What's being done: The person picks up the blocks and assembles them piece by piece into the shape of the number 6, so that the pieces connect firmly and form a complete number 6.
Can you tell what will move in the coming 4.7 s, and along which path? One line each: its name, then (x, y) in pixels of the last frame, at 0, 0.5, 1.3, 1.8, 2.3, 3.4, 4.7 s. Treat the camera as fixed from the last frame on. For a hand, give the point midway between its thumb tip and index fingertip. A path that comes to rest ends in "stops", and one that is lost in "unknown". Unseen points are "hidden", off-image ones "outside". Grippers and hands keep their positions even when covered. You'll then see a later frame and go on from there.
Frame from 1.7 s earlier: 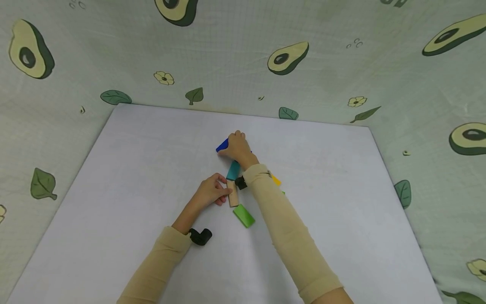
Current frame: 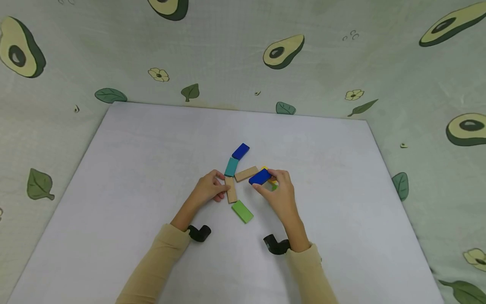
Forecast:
dark blue rectangular block: (260, 177) (266, 203) (264, 216) stops
right hand: (262, 179) (269, 206) (269, 217) (269, 217) (267, 219) (267, 220) (281, 194)

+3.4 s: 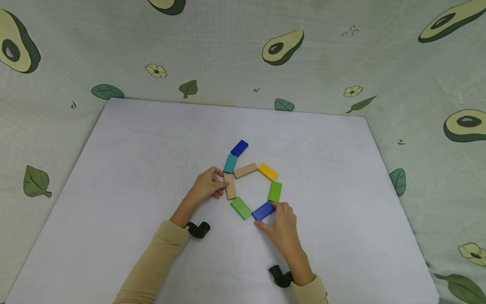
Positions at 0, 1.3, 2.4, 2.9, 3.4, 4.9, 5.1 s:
right hand: (266, 217) (280, 191) (279, 190) (278, 190) (279, 189) (271, 170) (271, 170)

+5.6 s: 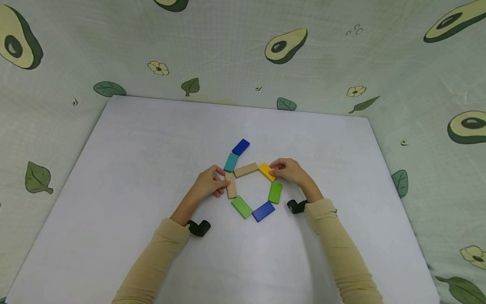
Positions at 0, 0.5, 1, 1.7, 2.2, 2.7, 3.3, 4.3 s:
left hand: (227, 180) (228, 181) (227, 179) (227, 175) (225, 159) (235, 154) stops

